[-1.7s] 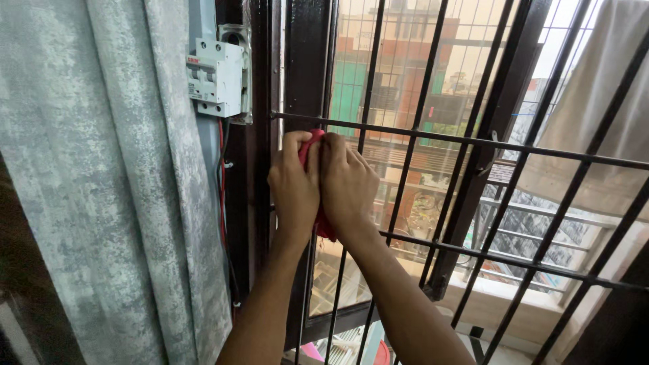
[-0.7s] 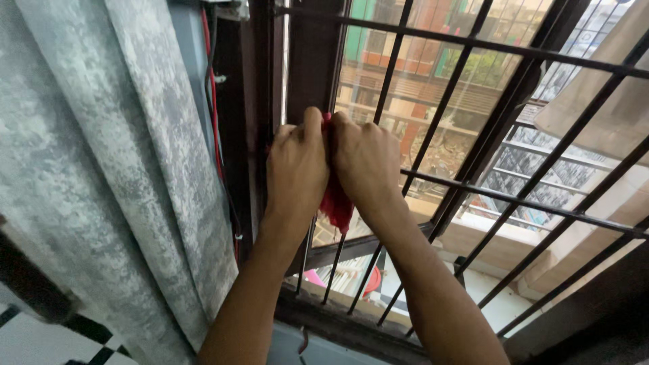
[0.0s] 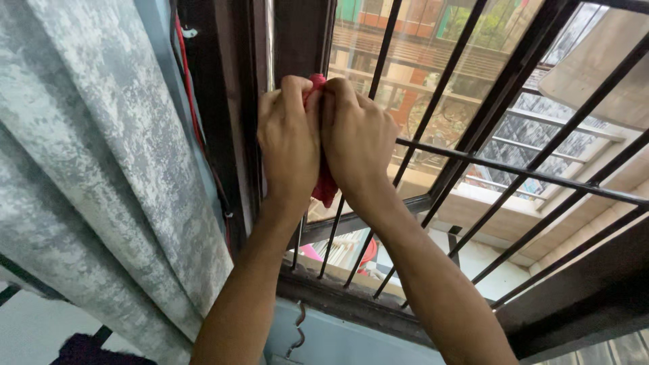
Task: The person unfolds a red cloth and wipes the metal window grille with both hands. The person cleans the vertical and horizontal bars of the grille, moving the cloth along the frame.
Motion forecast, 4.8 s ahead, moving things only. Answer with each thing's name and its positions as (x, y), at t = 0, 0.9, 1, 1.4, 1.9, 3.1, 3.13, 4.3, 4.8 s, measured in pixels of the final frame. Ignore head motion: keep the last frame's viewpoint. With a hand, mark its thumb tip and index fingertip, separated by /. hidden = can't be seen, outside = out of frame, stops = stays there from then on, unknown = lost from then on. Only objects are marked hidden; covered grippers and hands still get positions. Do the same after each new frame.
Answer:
red cloth: (315, 96) outside outside outside outside outside outside outside hidden
left hand: (315, 89)/(308, 86) outside outside outside outside outside outside unknown
right hand: (326, 91)/(328, 91) outside outside outside outside outside outside outside unknown

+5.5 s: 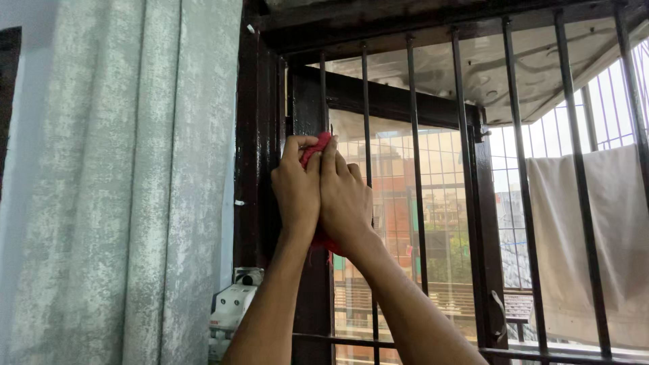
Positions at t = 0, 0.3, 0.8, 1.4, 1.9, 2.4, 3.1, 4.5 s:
red cloth: (315, 151) (317, 148) (318, 145) (318, 159) (317, 196) (318, 230) (317, 279) (320, 211)
left hand: (316, 151)/(313, 142) (319, 148)/(313, 138) (318, 146)/(313, 137) (317, 160)/(314, 152) (313, 199)/(308, 190) (313, 236)/(303, 225) (314, 280)/(299, 266) (314, 211)/(302, 206)
right hand: (313, 178)/(338, 136) (312, 182)/(339, 136) (314, 180)/(338, 135) (324, 190)/(339, 153) (326, 224)/(335, 190) (327, 257)/(332, 229) (320, 305)/(329, 299) (329, 235)/(331, 214)

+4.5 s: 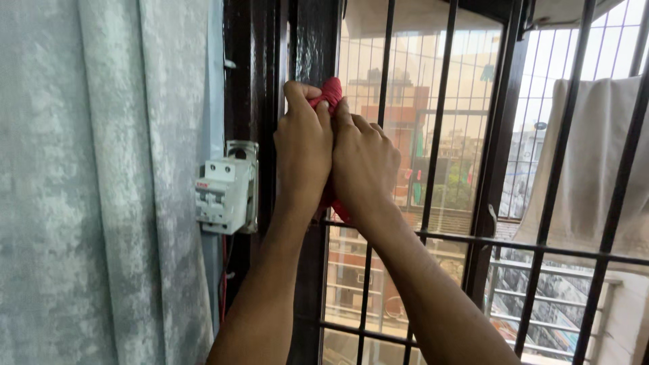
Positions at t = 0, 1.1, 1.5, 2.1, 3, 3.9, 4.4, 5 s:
red cloth: (330, 98) (344, 46) (376, 81) (370, 118) (380, 273) (362, 167) (364, 95) (369, 35)
left hand: (323, 98)/(309, 92) (339, 55)/(331, 42) (374, 90)/(363, 77) (369, 126)/(357, 121) (359, 200)/(352, 181) (358, 172)/(354, 170) (362, 99)/(350, 96) (365, 39)/(354, 37)
right hand: (339, 127)/(342, 104) (345, 98)/(362, 43) (377, 131)/(389, 86) (377, 147)/(380, 123) (372, 216)/(372, 219) (371, 192)/(370, 176) (374, 125)/(372, 110) (377, 75)/(379, 60)

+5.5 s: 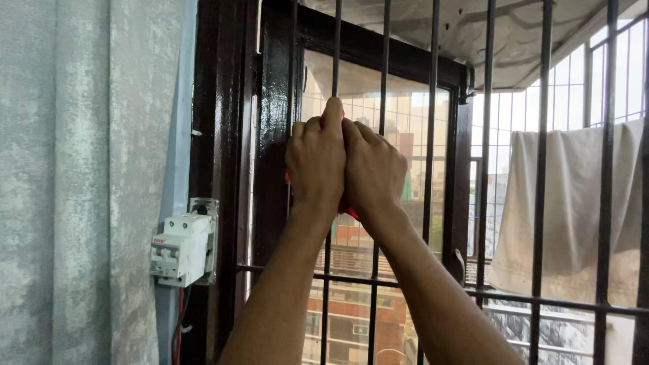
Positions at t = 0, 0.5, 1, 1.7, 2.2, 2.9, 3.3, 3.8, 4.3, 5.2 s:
red cloth: (343, 117) (366, 124) (382, 150) (376, 205) (377, 254) (383, 245) (386, 197) (384, 138) (385, 111) (439, 158)
left hand: (337, 125)/(332, 110) (367, 129)/(355, 124) (381, 157)/(375, 152) (376, 213)/(367, 208) (377, 256)/(362, 240) (382, 248)/(370, 242) (383, 208)/(373, 199) (384, 147)/(370, 137) (387, 119)/(372, 112) (444, 164)/(425, 155)
right hand: (349, 145)/(347, 124) (371, 155)/(380, 134) (395, 169)/(398, 161) (387, 225)/(385, 205) (392, 273)/(390, 269) (395, 265)/(395, 258) (396, 225)/(395, 200) (392, 174)/(398, 144) (389, 148)/(397, 117) (454, 177)/(452, 160)

